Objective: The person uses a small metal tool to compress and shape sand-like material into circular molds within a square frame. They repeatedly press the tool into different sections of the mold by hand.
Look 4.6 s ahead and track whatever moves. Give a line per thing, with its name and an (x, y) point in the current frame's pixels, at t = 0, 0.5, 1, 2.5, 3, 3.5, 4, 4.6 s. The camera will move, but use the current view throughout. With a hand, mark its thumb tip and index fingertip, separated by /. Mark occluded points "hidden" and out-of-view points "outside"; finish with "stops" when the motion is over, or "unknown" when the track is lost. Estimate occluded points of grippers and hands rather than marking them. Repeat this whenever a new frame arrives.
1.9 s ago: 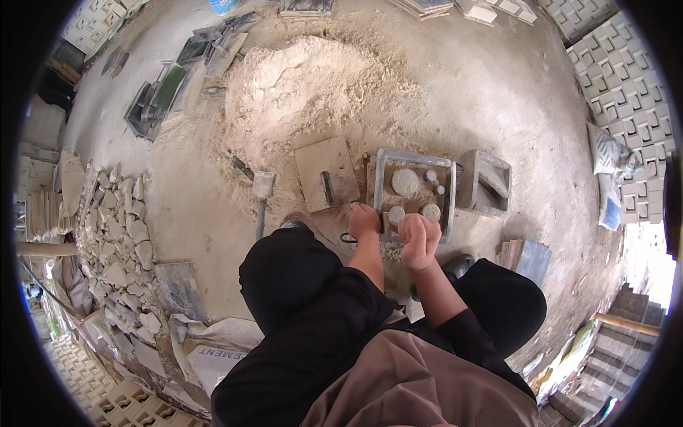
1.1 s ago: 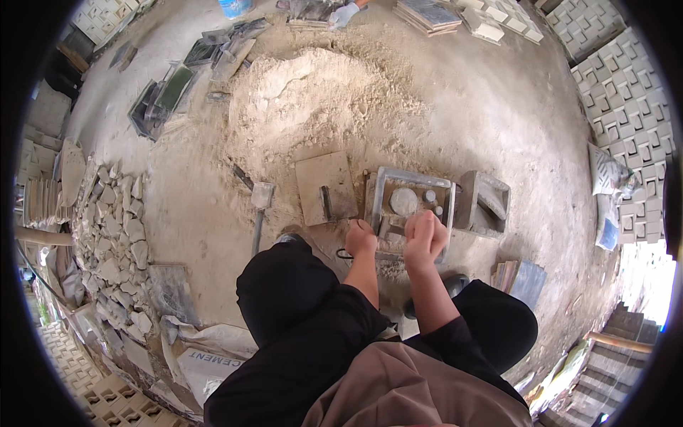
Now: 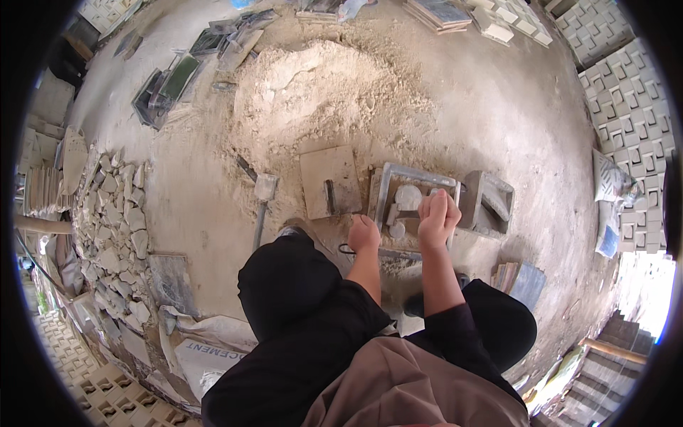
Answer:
small metal tamping tool: (407, 215) (401, 207) (403, 218) (405, 235) (408, 236) (406, 226) (407, 211) (408, 217)
right hand: (448, 191)/(439, 216) (436, 176)/(429, 203) (444, 191)/(436, 216) (447, 213)/(438, 239) (450, 204)/(446, 229) (450, 193)/(440, 217) (446, 180)/(440, 209) (434, 200)/(438, 232)

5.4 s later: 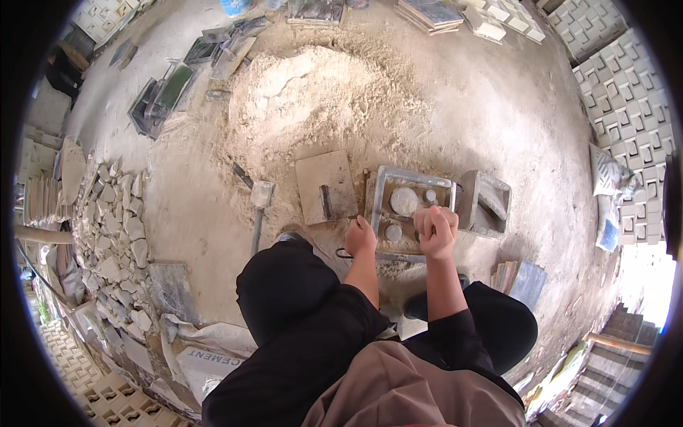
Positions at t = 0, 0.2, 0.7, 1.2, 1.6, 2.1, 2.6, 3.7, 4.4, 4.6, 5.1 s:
small metal tamping tool: (407, 220) (401, 220) (399, 216) (407, 212) (412, 219) (420, 214) (418, 220) (435, 241) (427, 222) stops
right hand: (435, 209)/(435, 237) (431, 206)/(431, 237) (433, 196)/(426, 228) (448, 190)/(434, 219) (453, 189)/(437, 217) (459, 189)/(446, 216) (458, 192)/(445, 219) (476, 227)/(459, 247) (452, 216)/(447, 237) (445, 214)/(445, 227) (444, 206)/(443, 229)

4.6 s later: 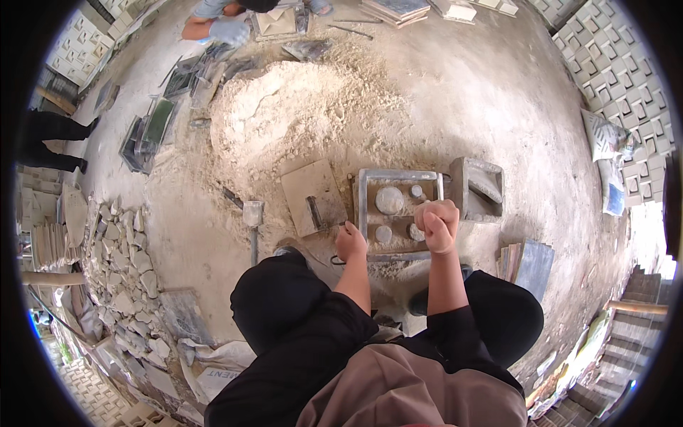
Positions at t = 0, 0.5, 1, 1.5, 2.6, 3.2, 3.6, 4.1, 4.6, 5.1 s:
small metal tamping tool: (409, 215) (406, 215) (409, 223) (413, 214) (413, 237) (416, 245) (412, 248) (409, 246) (393, 246) (404, 249)
right hand: (425, 209)/(428, 222) (423, 201)/(427, 224) (434, 208)/(435, 230) (437, 191)/(439, 219) (434, 220)/(429, 243) (436, 240)/(433, 257) (427, 248)/(426, 260) (419, 260)/(422, 263) (404, 265)/(406, 269) (428, 257)/(428, 267)

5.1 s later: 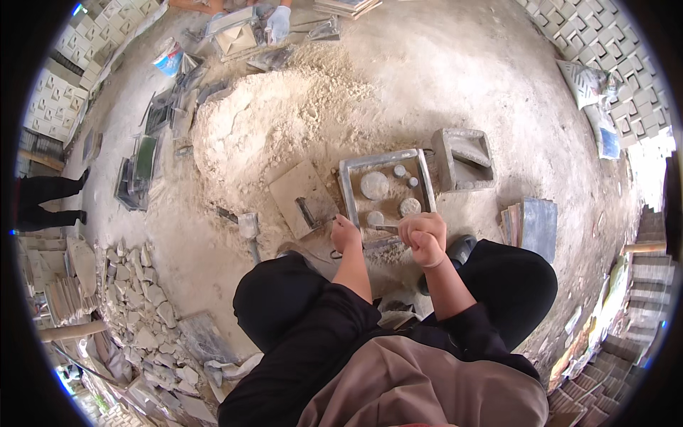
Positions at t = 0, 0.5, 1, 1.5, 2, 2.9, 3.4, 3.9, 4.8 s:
small metal tamping tool: (390, 228) (387, 232) (376, 231) (402, 215) (410, 208) (416, 197) (392, 181) (372, 188) (354, 198)
right hand: (415, 231)/(419, 242) (410, 238)/(413, 243) (400, 233)/(407, 241) (436, 205)/(433, 224) (441, 199)/(437, 213) (447, 164)/(431, 191) (399, 140)/(402, 173) (360, 140)/(378, 167) (329, 145)/(348, 172)

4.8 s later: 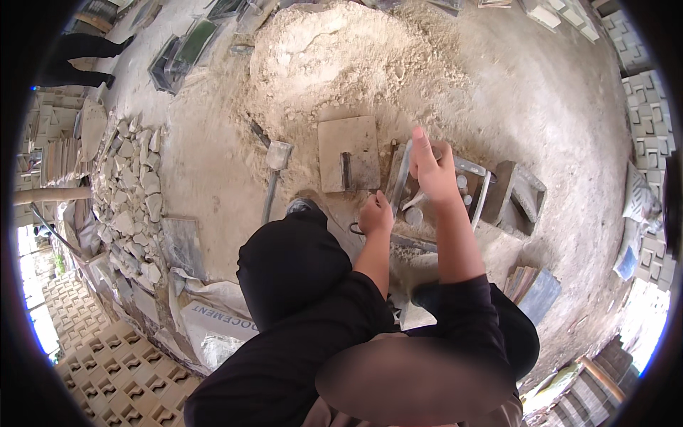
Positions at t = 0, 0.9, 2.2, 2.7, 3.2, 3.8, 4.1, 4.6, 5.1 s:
small metal tamping tool: (416, 197) (392, 203) (405, 239) (409, 246) (417, 258) (422, 259) (430, 260) (441, 258) (440, 260)
right hand: (419, 127)/(423, 167) (380, 169)/(405, 189) (390, 291)/(402, 288) (401, 301)/(411, 296) (420, 309)/(422, 304) (425, 305)/(430, 301) (444, 300)/(443, 296) (463, 282)/(454, 286) (459, 283)/(451, 285)

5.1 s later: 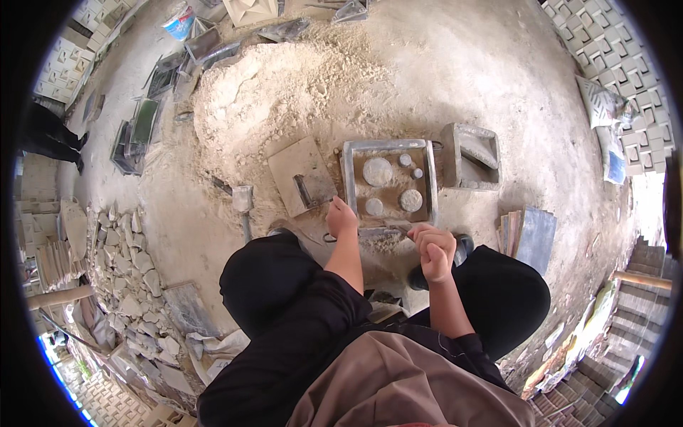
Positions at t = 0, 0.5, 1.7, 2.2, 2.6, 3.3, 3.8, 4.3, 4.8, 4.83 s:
small metal tamping tool: (401, 228) (401, 226) (425, 223) (422, 223) (421, 218) (431, 224) (426, 217) (446, 215) (455, 215) (457, 213)
left hand: (336, 195)/(340, 202) (336, 196)/(340, 203) (337, 196)/(341, 202) (337, 195)/(341, 200) (337, 195)/(340, 201) (335, 191)/(336, 198) (349, 188)/(340, 191) (343, 191)/(341, 198) stops
right hand: (426, 241)/(424, 248) (433, 239)/(428, 249) (459, 229)/(450, 241) (450, 234)/(447, 245) (442, 226)/(443, 240) (454, 218)/(444, 234) (442, 210)/(435, 224) (472, 188)/(456, 208) (491, 189)/(475, 210) (489, 189)/(473, 211)

